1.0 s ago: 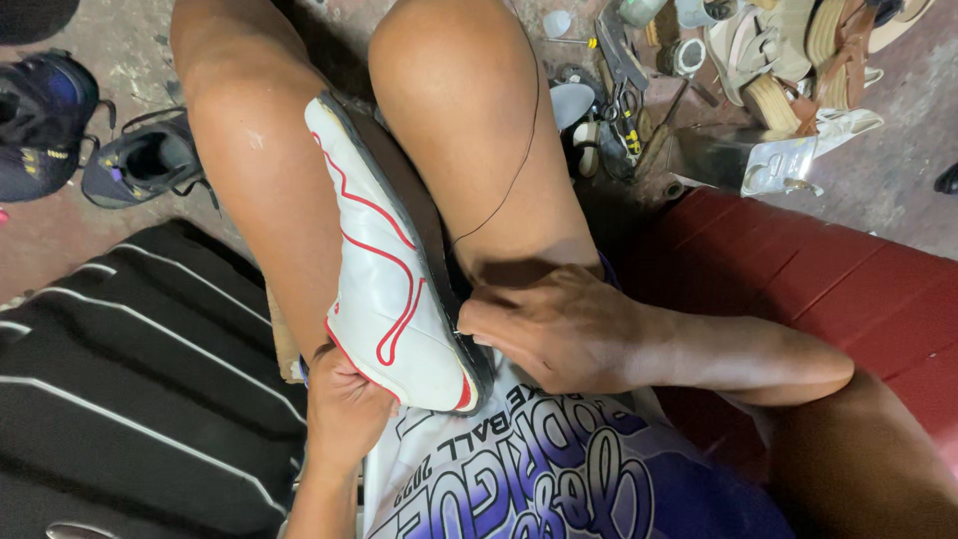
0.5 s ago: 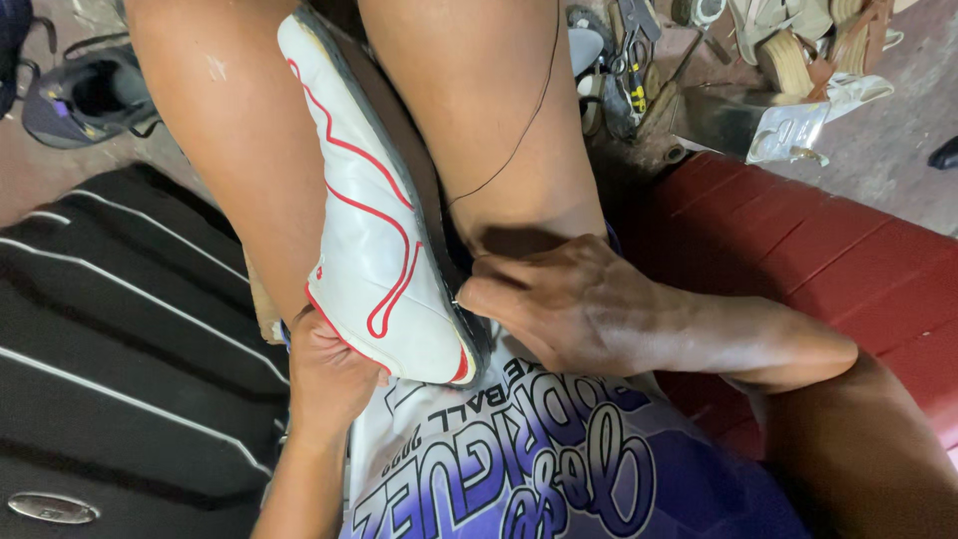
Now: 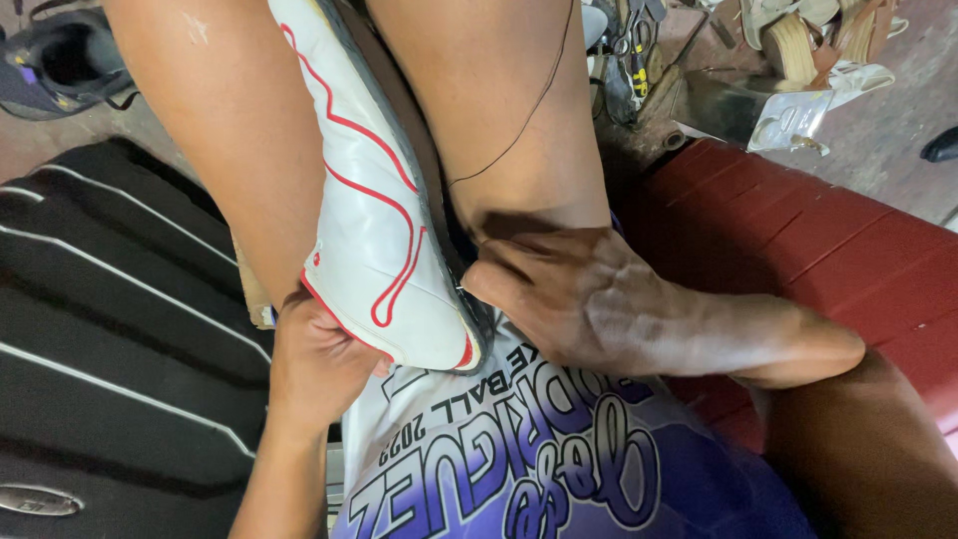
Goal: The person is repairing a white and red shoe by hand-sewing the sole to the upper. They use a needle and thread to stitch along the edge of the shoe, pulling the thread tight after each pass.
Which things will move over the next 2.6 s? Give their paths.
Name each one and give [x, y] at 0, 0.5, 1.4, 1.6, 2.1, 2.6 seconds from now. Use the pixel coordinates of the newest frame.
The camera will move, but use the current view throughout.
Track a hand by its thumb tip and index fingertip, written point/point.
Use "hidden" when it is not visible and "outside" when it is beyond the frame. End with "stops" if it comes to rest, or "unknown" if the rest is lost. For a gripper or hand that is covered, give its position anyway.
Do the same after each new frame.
white and red shoe: [380, 207] [384, 205] [362, 191] [380, 195] stops
stitching awl needle: [464, 287] [473, 282] hidden hidden [494, 295] [558, 257]
black thread: [539, 102] [539, 102] [539, 102] [539, 102] [557, 115] [530, 103]
left hand: [390, 324]/[396, 334] [397, 328]/[403, 320] [505, 342]/[485, 302] [501, 306]/[498, 283] [355, 319]/[342, 247] [489, 351]/[491, 222]
right hand: [499, 303]/[476, 277] [476, 303]/[520, 265] [534, 299]/[596, 264] [534, 343]/[577, 287] [487, 309]/[486, 292] [532, 294]/[529, 285]

